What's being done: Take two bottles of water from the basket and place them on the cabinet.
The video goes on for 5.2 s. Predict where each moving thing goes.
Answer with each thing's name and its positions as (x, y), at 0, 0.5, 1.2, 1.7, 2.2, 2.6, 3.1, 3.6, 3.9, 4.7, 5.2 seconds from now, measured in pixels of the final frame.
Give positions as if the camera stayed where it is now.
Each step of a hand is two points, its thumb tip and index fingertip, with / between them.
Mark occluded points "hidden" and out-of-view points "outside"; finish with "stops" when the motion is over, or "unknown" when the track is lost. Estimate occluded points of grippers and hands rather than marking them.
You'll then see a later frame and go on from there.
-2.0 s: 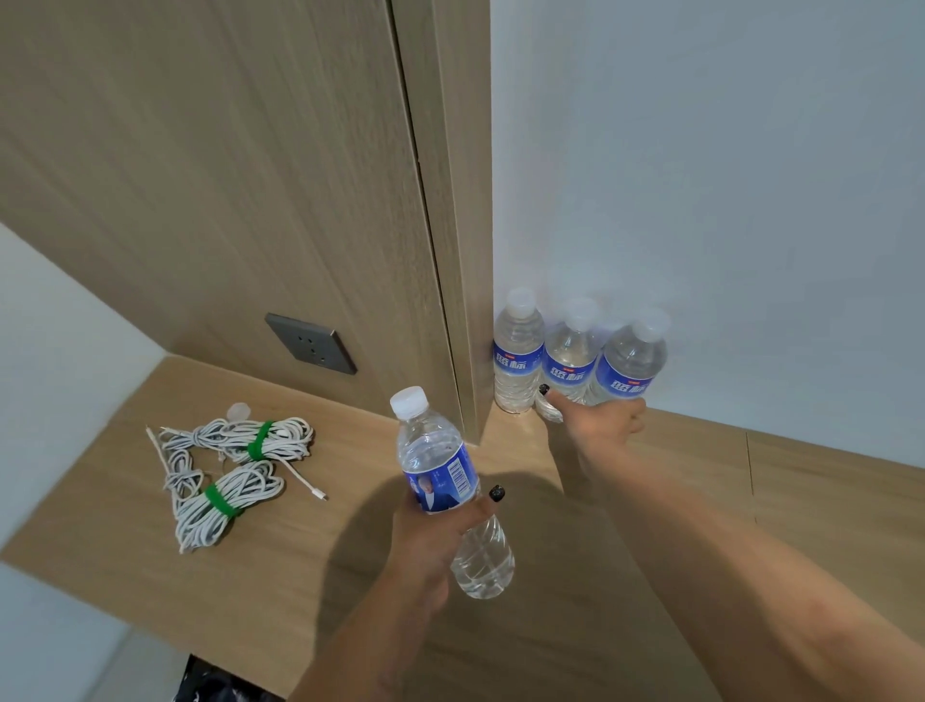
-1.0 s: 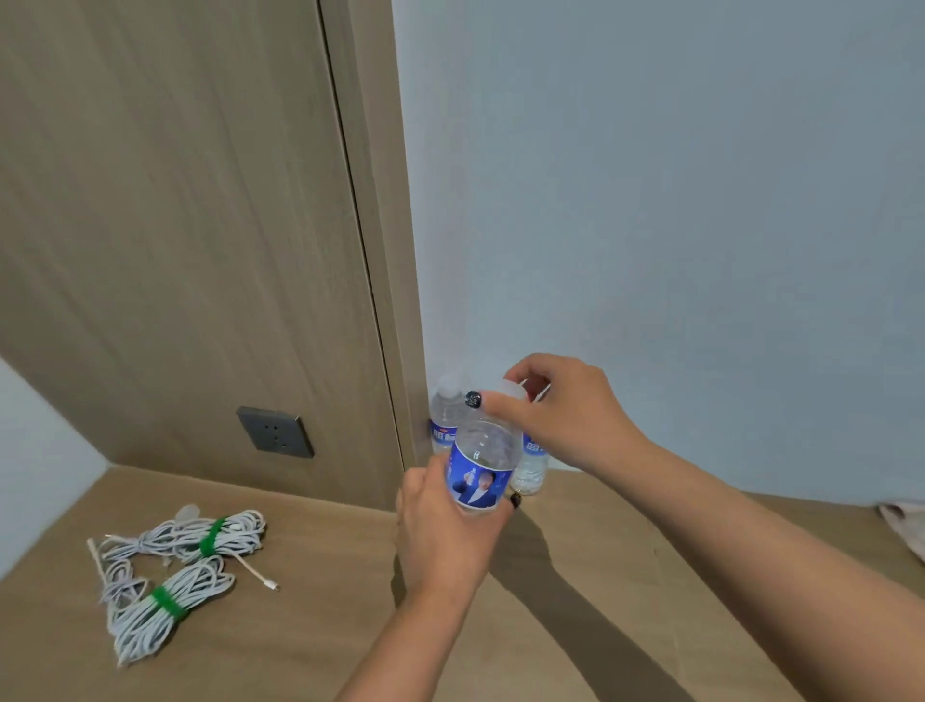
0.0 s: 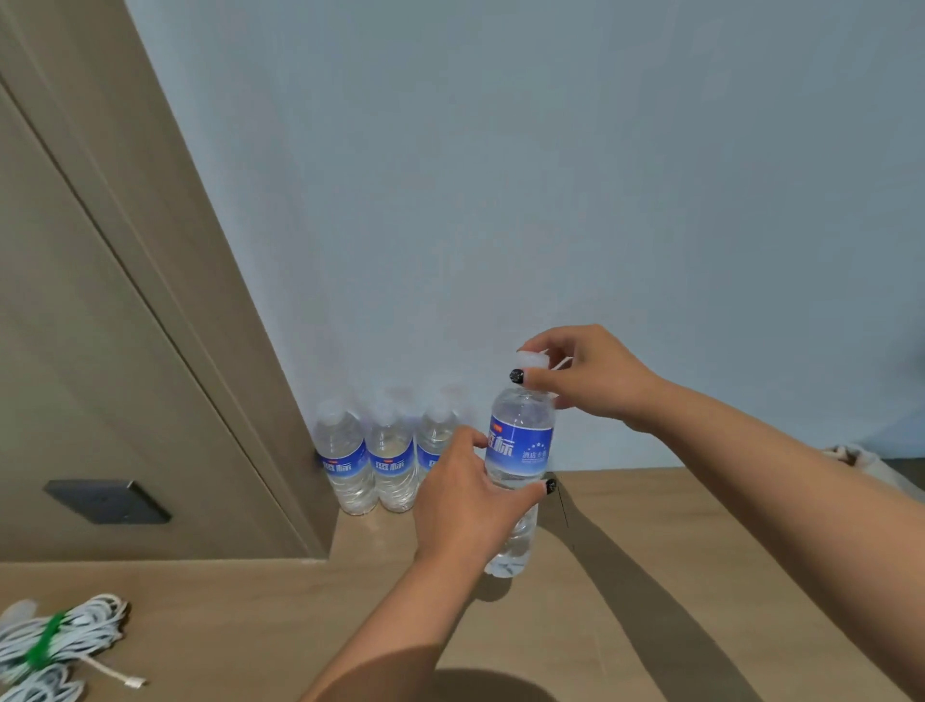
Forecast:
blue-label water bottle: (517, 463) (508, 456) (484, 460) (485, 460) (483, 459) (480, 457) (476, 446) (476, 446) (476, 446) hidden hidden
left hand: (549, 478)/(493, 440) (454, 484)/(432, 471) (443, 447)/(441, 448) (446, 440)/(442, 455) (443, 443)/(440, 462) (423, 479)/(386, 457) (324, 663)/(243, 583) outside unknown
right hand: (513, 375)/(517, 362) (514, 403)/(491, 385) (487, 466)/(515, 423) (470, 467)/(489, 445) (467, 470)/(494, 452) (460, 521)/(480, 503) (375, 624)/(366, 502) outside unknown

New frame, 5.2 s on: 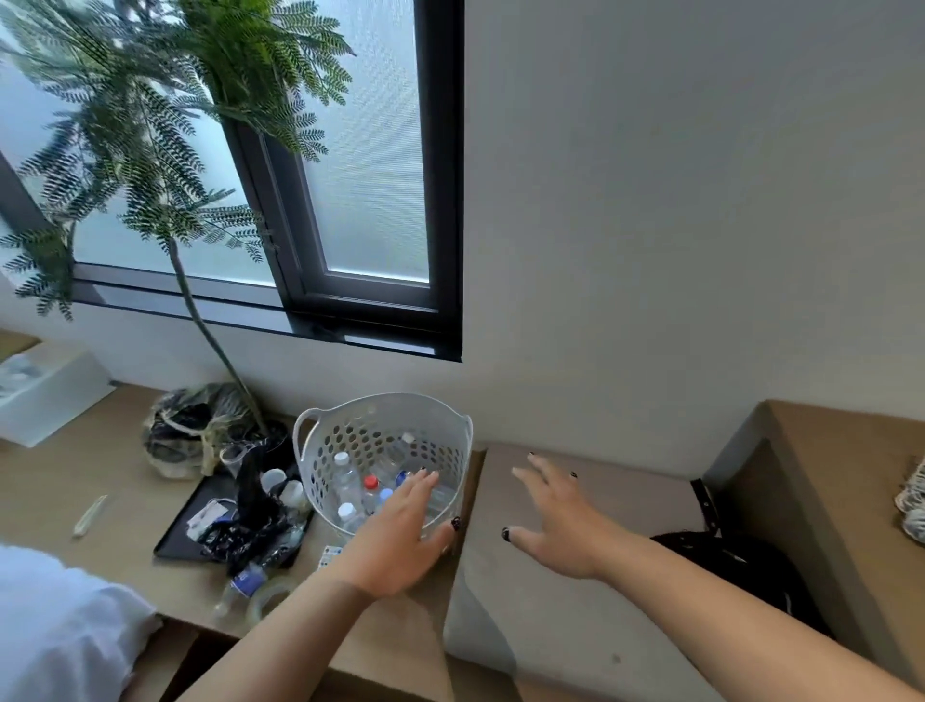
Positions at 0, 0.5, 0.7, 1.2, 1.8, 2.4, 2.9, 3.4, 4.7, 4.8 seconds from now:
blue-label water bottle: (415, 479) (415, 479) (415, 479) (415, 479) (415, 479) (415, 479) (415, 479) (415, 479) (421, 492) (427, 497)
blue-label water bottle: (417, 515) (417, 515) (417, 515) (417, 515) (417, 515) (416, 512) (414, 467) (387, 474) (370, 476) (367, 468)
left hand: (453, 516)/(436, 462) (352, 482)/(352, 441) (356, 476)/(353, 439) (374, 469)/(368, 445) (372, 473)/(372, 457) (368, 473)/(368, 454) (371, 461)/(365, 451) (378, 439)/(386, 451) (361, 439)/(369, 454) (355, 432)/(363, 448)
right hand: (504, 525)/(513, 460) (403, 500)/(423, 459) (404, 484)/(422, 450) (417, 472)/(430, 452) (414, 508)/(423, 504) (410, 518)/(422, 512) (407, 473)/(417, 459) (380, 477)/(385, 468) (422, 506)/(432, 501) (421, 505)/(430, 509)

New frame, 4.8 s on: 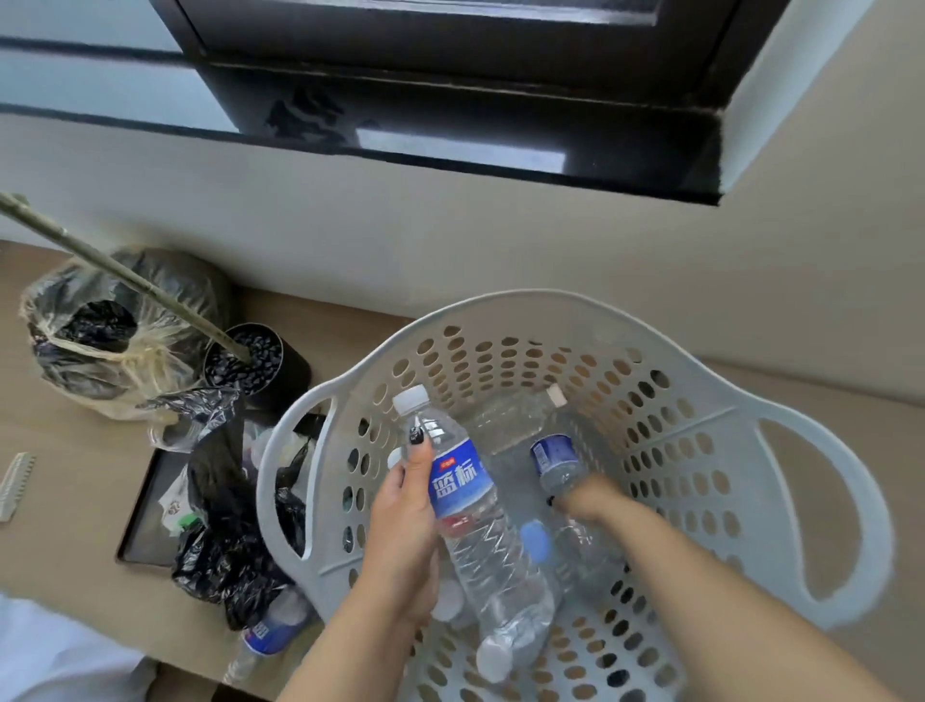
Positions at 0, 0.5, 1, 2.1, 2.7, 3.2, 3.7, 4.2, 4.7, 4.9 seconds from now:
blue-label water bottle: (567, 485) (645, 532) hidden hidden hidden hidden hidden hidden hidden hidden
blue-label water bottle: (473, 518) (495, 554) hidden hidden hidden hidden hidden hidden hidden hidden
left hand: (432, 436)/(448, 444) (412, 431)/(433, 434) unknown
right hand: (557, 501)/(570, 499) (617, 544)/(615, 534) unknown

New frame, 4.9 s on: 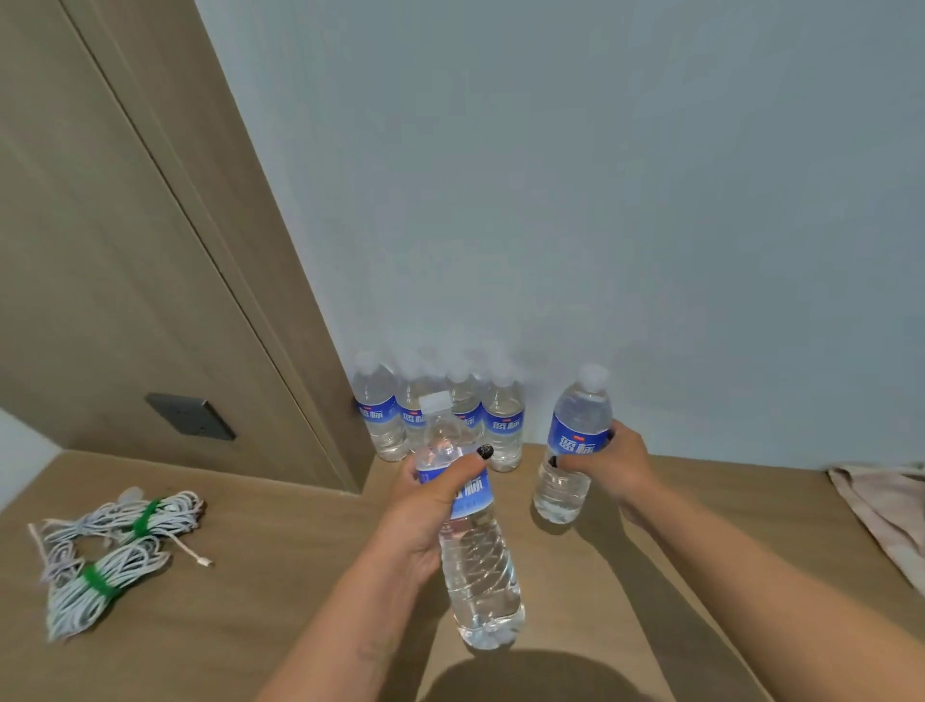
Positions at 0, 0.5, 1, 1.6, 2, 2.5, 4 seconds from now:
blue-label water bottle: (574, 447) (552, 426) stops
blue-label water bottle: (468, 524) (474, 517) (458, 514) (429, 500) (503, 488) (591, 458) (605, 413)
left hand: (491, 461)/(461, 449) (482, 473)/(449, 465) (473, 476)/(445, 465) (452, 465)/(430, 449) (529, 483)/(518, 453) (572, 415)/(541, 382) (552, 407)/(561, 360)
right hand: (552, 468)/(577, 433) (539, 445)/(549, 426) (535, 447)/(563, 425) (547, 459)/(591, 427) (506, 524)/(517, 466) (573, 481)/(601, 444) (577, 446)/(595, 414)

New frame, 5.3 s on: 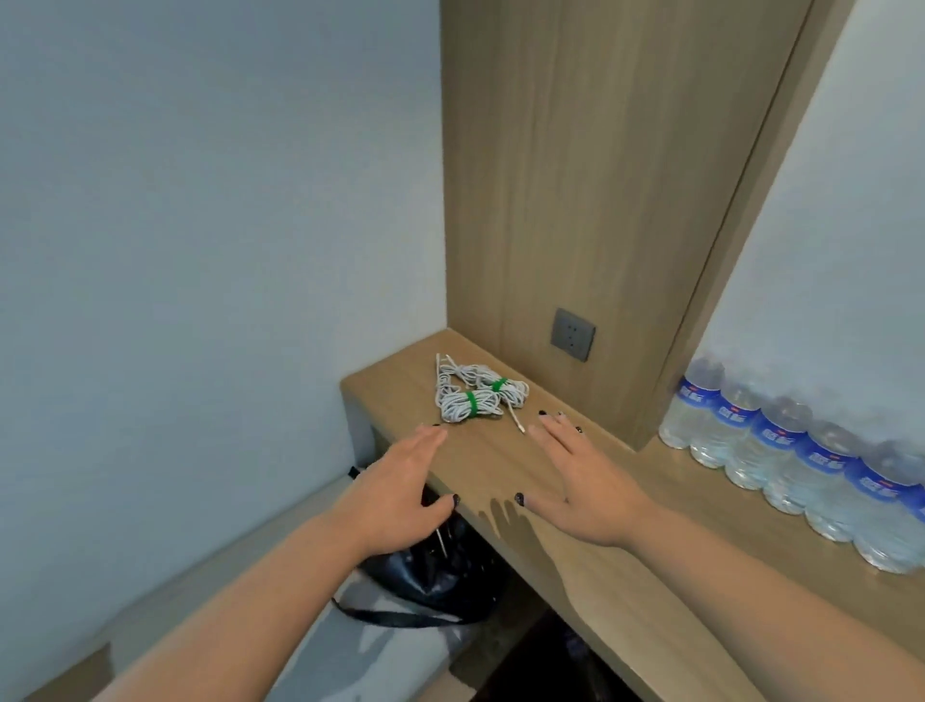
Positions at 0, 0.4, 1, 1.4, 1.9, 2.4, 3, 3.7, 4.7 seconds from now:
left hand: (461, 487)/(448, 415) (268, 550)/(228, 482) (94, 695)/(9, 657) outside outside outside outside outside outside
right hand: (517, 491)/(529, 416) (328, 518)/(329, 444) (163, 640)/(144, 576) outside outside outside outside outside outside

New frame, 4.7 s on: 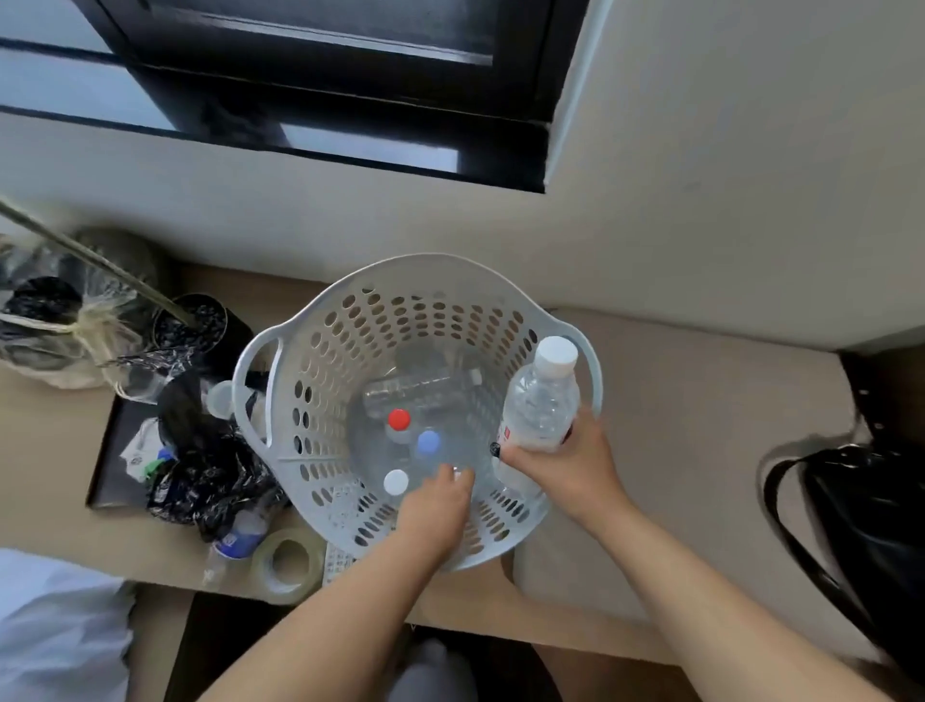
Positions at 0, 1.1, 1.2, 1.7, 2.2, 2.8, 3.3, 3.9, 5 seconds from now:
white-label water bottle with red lettering: (535, 420) (718, 466) (806, 471) hidden hidden hidden hidden hidden outside
white-label water bottle with red lettering: (457, 485) (568, 430) hidden hidden hidden hidden hidden hidden outside
right hand: (500, 452)/(520, 413) (719, 564)/(677, 413) (865, 612)/(743, 390) unknown

